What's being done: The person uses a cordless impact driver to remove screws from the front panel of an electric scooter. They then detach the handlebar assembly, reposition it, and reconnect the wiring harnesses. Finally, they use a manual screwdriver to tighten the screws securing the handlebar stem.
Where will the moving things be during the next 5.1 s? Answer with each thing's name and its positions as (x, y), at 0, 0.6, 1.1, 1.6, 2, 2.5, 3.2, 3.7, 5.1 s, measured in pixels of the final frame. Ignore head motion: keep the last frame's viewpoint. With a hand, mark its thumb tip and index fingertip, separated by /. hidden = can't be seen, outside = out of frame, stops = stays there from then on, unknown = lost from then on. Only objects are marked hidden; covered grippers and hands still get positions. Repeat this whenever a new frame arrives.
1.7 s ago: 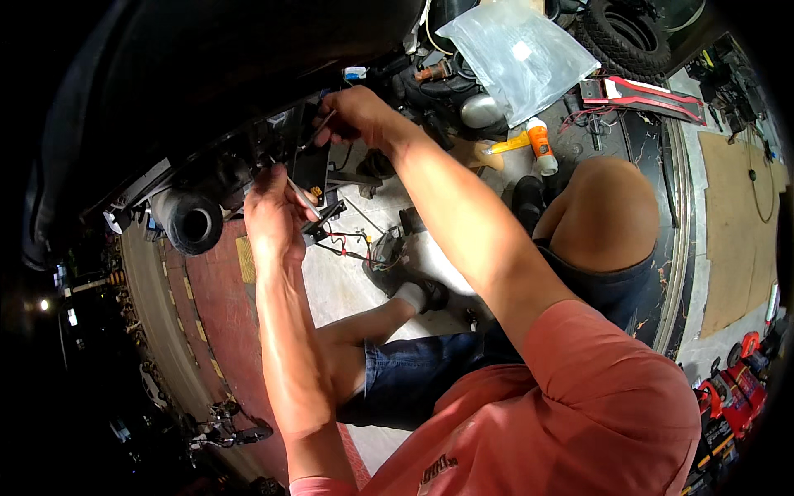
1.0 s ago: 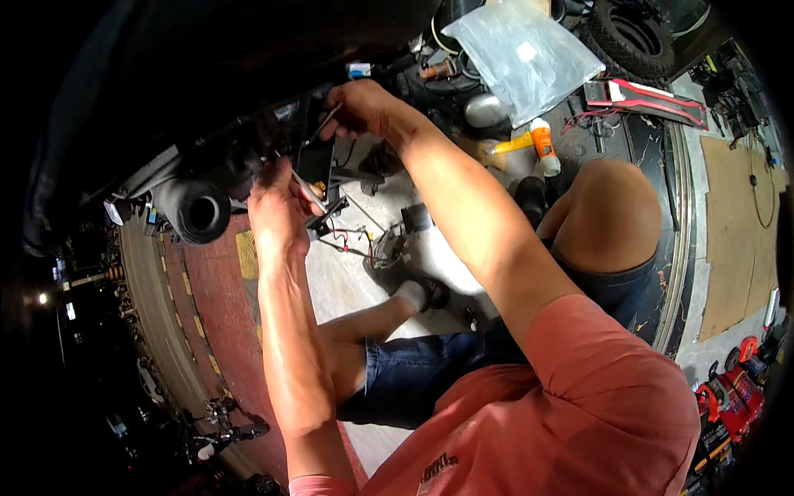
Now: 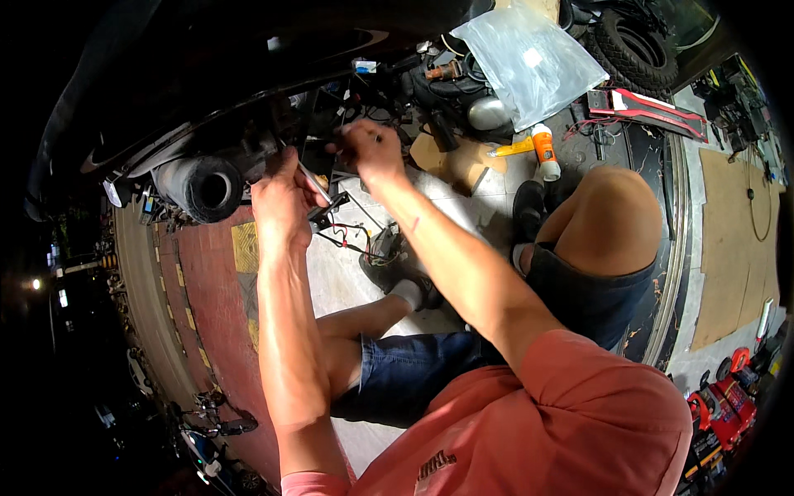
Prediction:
slim metal ratchet wrench: (340, 139) (335, 117) (337, 153) (335, 131) (331, 128) (330, 152) (337, 126) (338, 114) hidden
left hand: (289, 150)/(303, 166) (290, 151)/(304, 166) (293, 148)/(306, 165) (291, 149)/(306, 161) (291, 150)/(307, 159) (296, 147)/(311, 158) (292, 149)/(308, 163) (293, 146)/(308, 159) (367, 170)/(354, 167)
right hand: (348, 128)/(336, 138) (343, 101)/(332, 115) (344, 144)/(333, 148) (349, 109)/(340, 123) (349, 114)/(334, 125) (349, 144)/(335, 147) (351, 107)/(340, 117) (348, 98)/(334, 112) (362, 145)/(343, 153)

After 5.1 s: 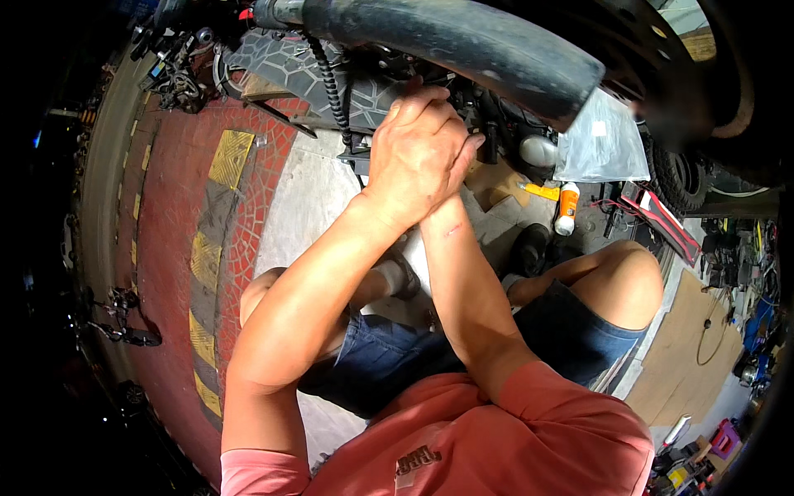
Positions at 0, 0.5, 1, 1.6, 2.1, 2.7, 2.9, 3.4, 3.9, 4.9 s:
slim metal ratchet wrench: hidden hidden (452, 98) (461, 87) hidden hidden hidden hidden hidden (419, 76)
left hand: (471, 146)/(461, 134) (472, 145)/(459, 133) (466, 138)/(454, 130) (472, 136)/(458, 130) (474, 140)/(462, 130) (467, 135)/(454, 131) (470, 141)/(462, 127) (465, 137)/(454, 134) (464, 135)/(454, 132) (382, 97)/(362, 115)
right hand: (449, 117)/(431, 114) (451, 104)/(430, 98) (460, 92)/(440, 88) (472, 77)/(450, 74) (457, 113)/(435, 104) (460, 102)/(441, 94) (456, 113)/(433, 101) (471, 58)/(447, 63) (457, 97)/(440, 93) (435, 68)/(419, 73)

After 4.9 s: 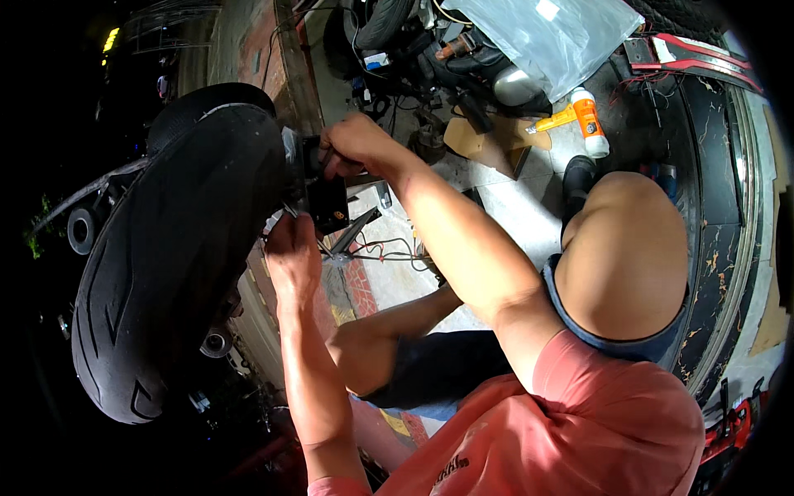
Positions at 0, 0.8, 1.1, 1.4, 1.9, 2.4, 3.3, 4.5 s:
slim metal ratchet wrench: (326, 157) (324, 158) (337, 163) (344, 197) (341, 167) (329, 156) (334, 164) (331, 175)
right hand: (329, 140)/(326, 154) (325, 146)/(322, 157) (336, 158)/(334, 164) (338, 189)/(333, 187) (339, 166)/(333, 174) (327, 143)/(325, 158) (338, 149)/(332, 160) (333, 162)/(326, 168)

